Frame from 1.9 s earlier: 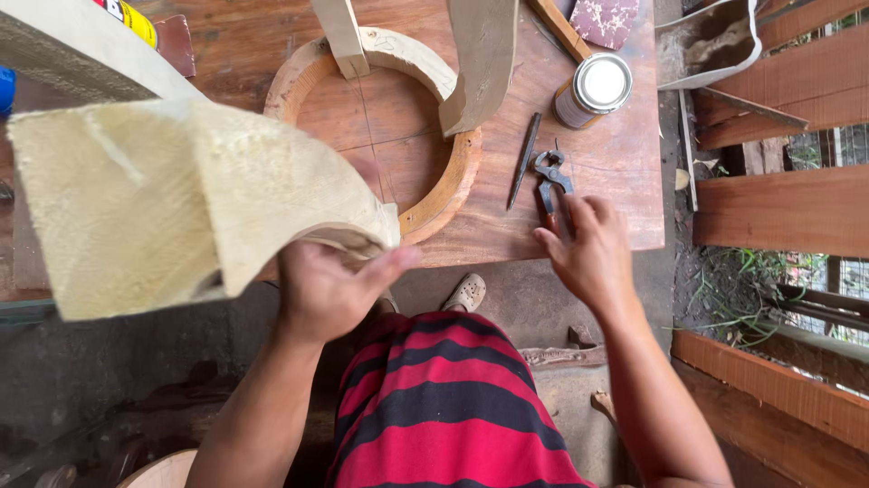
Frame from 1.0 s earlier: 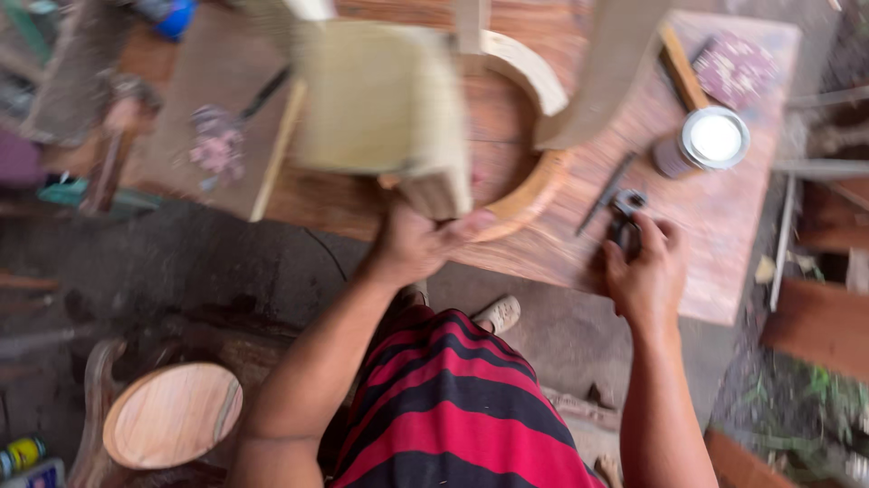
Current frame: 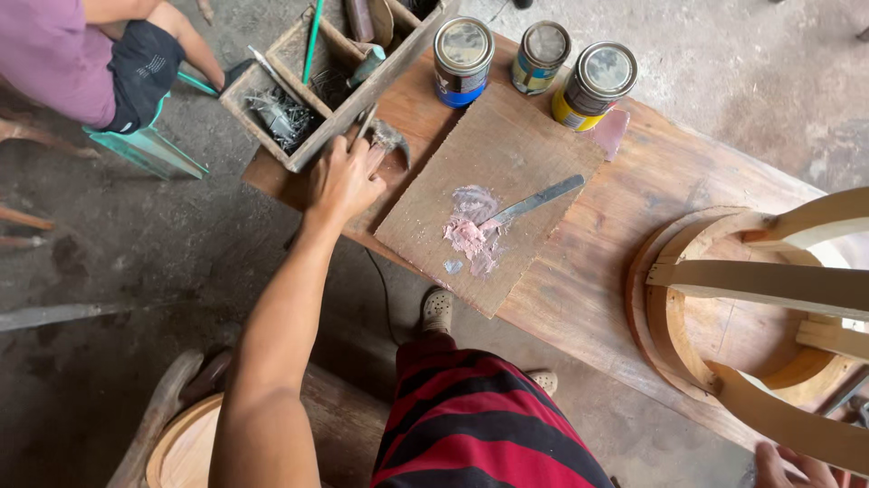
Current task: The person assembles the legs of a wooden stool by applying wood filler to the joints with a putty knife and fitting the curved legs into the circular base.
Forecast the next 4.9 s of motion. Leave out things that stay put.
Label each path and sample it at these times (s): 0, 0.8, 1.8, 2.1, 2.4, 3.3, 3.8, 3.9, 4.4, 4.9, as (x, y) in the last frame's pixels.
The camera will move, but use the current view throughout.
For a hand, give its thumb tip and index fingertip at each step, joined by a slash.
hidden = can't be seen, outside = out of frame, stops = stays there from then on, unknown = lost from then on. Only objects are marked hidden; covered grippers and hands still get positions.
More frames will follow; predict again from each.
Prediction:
wooden stool with curved legs and round base: (760, 291) (760, 291) (824, 392) (841, 405) (844, 400) outside outside outside (813, 353) (801, 318)
claw hammer with wooden handle: (373, 146) outside outside outside outside outside outside outside stops
thin metal nail punch: (364, 126) (647, 307) (625, 301) stops
left hand: (376, 180)/(363, 148) (614, 327)/(623, 317) outside/(861, 449) outside/(860, 459) outside/(864, 444) (844, 403)/outside (745, 284)/(759, 250) (707, 264)/(738, 226) (737, 199)/(735, 194) (681, 225)/(677, 214)
right hand: (742, 448)/(756, 451) outside outside outside outside outside outside outside/(832, 481) (762, 432)/(760, 409) (817, 402)/(802, 371)

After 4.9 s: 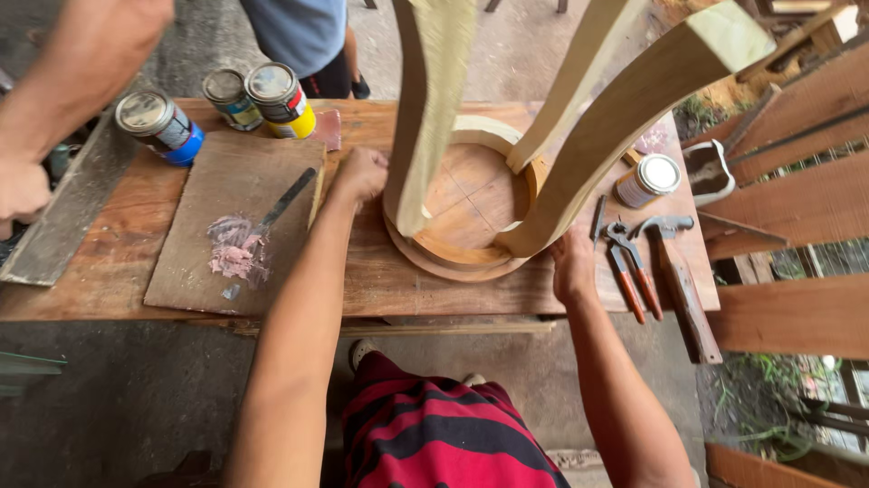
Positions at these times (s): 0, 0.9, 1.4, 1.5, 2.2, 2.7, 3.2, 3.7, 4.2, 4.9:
wooden stool with curved legs and round base: (482, 176) (468, 157) (461, 189) (453, 184) (487, 167) (475, 151) (474, 134) (476, 138) (475, 143) (484, 150)
left hand: (398, 178)/(393, 173) (418, 215)/(400, 230) (435, 263)/(394, 254) (457, 285)/(430, 271) (423, 188)/(415, 185) (429, 198)/(390, 201) (433, 170)/(408, 182) (439, 170)/(414, 187) (437, 185)/(414, 196) (524, 201)/(498, 139)
right hand: (570, 221)/(555, 210) (566, 185)/(552, 185) (532, 211)/(536, 197) (536, 189)/(523, 183) (507, 245)/(513, 252) (517, 195)/(519, 193) (520, 172)/(522, 172) (523, 171)/(525, 172) (519, 174)/(526, 177) (525, 185)/(538, 179)

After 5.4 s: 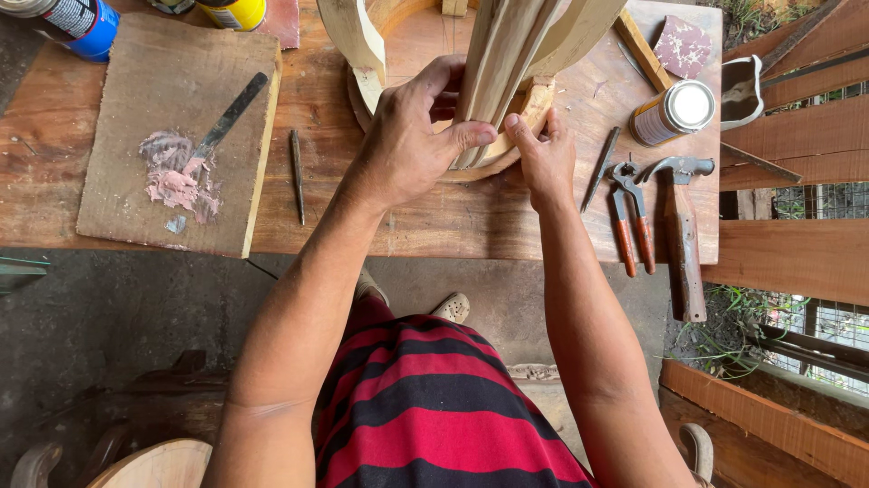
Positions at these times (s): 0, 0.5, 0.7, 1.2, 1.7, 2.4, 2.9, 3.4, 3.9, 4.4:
wooden stool with curved legs and round base: (468, 61) (428, 82) stops
thin metal nail punch: (296, 176) (296, 176) (296, 176) (296, 176) (296, 176) (277, 177) (134, 146) (41, 156) stops
flat metal putty knife: (230, 115) (230, 115) (230, 115) (251, 138) (257, 179) (283, 156) (107, 112) (90, 107) (275, 264) (288, 283)
brown mixing board with pink filler: (181, 133) (181, 133) (181, 133) (190, 152) (231, 159) (221, 210) (237, 233) (225, 216) (222, 199) (217, 199)
left hand: (498, 137)/(482, 77) (370, 189)/(364, 145) (149, 258)/(132, 235) (75, 265)/(63, 238) (125, 245)/(115, 240) (194, 331)/(189, 326) (202, 344)/(215, 329) (198, 326)/(215, 306) (199, 293)/(212, 277) (204, 285)/(213, 267)
right hand: (510, 116)/(528, 107) (542, 174)/(545, 180) (394, 236)/(398, 229) (250, 119)/(259, 91) (271, 161)/(273, 154) (284, 197)/(314, 190) (154, 137)/(151, 118) (133, 131)/(139, 132) (301, 298)/(291, 268) (318, 317)/(301, 286)

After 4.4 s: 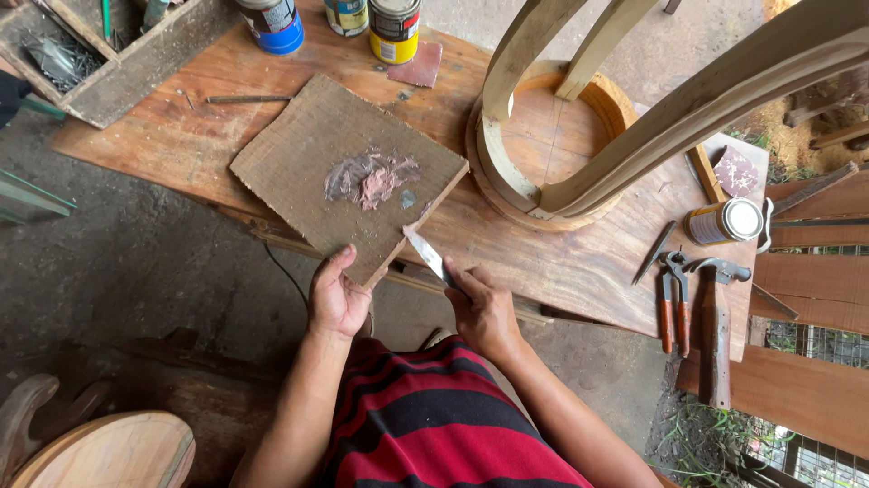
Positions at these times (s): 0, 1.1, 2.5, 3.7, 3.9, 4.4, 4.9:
flat metal putty knife: (429, 258) (399, 262) (432, 287) (443, 259) (442, 242) (395, 298) (391, 233)
brown mixing board with pink filler: (348, 176) (348, 170) (336, 167) (303, 183) (326, 185) (325, 184) (318, 185)
left hand: (346, 247)/(354, 232) (357, 246)/(360, 232) (343, 247)/(348, 232) (320, 273)/(322, 248) (340, 271)/(341, 256) (342, 265)/(345, 260) (334, 267)/(344, 257)
right hand: (451, 292)/(446, 261) (430, 286)/(419, 258) (457, 309)/(447, 283) (471, 293)/(447, 261) (469, 261)/(456, 239) (428, 318)/(410, 296) (417, 257)/(395, 225)

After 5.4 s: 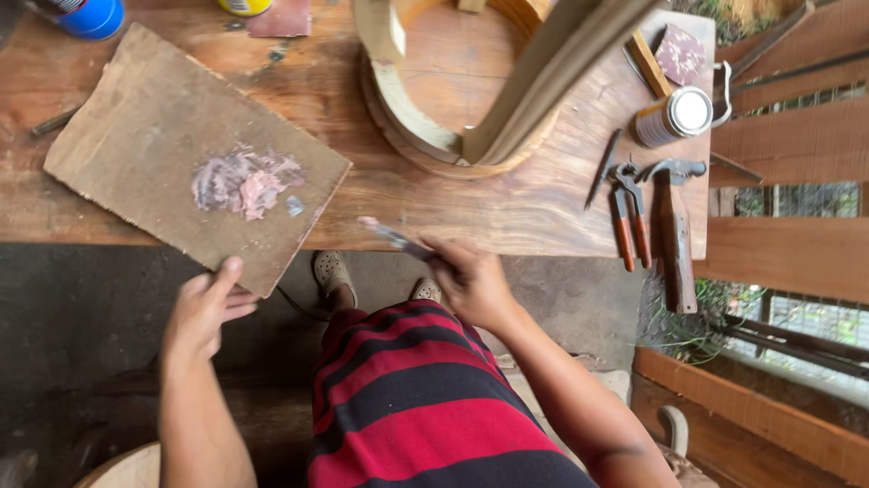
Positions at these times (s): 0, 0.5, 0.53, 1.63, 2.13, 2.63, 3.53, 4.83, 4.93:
wooden stool with curved legs and round base: (475, 68) (475, 68) (475, 68) (446, 19) (434, 21) (426, 29) (412, 43) (407, 47) (404, 47)
flat metal putty knife: (401, 241) (595, 217) (595, 215) (515, 159) (496, 148) (470, 131) (469, 140) stops
brown mixing board with pink filler: (197, 160) (198, 234) stops
left hand: (238, 261)/(247, 269) (487, 147)/(424, 23) (511, 137)/(449, 7) (503, 30)/outside (524, 21)/outside unknown
right hand: (439, 264)/(425, 240) (611, 244)/(608, 236) (614, 243)/(611, 234) (549, 170)/(540, 155) (529, 163)/(517, 148) (507, 135)/(492, 132) (503, 148)/(489, 136) (508, 146)/(488, 144) (508, 148)/(487, 144)

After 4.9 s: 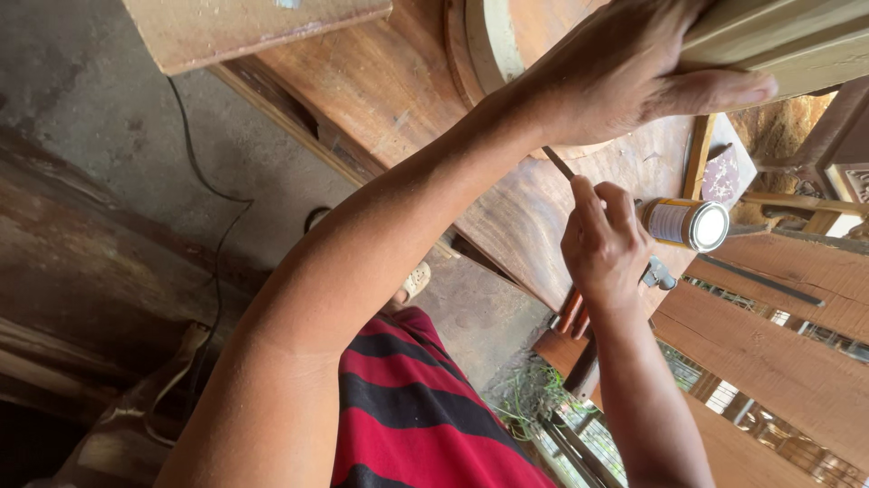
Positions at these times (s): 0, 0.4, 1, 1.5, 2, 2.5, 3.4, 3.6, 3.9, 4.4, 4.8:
right hand: (587, 191)/(576, 174) (596, 196)/(582, 177) (568, 199)/(569, 175) (584, 187)/(584, 168) (567, 193)/(572, 171) (560, 191)/(565, 170) (583, 195)/(580, 177) (579, 193)/(576, 174) (573, 188)/(569, 171) (569, 189)/(568, 164) (581, 199)/(568, 181)

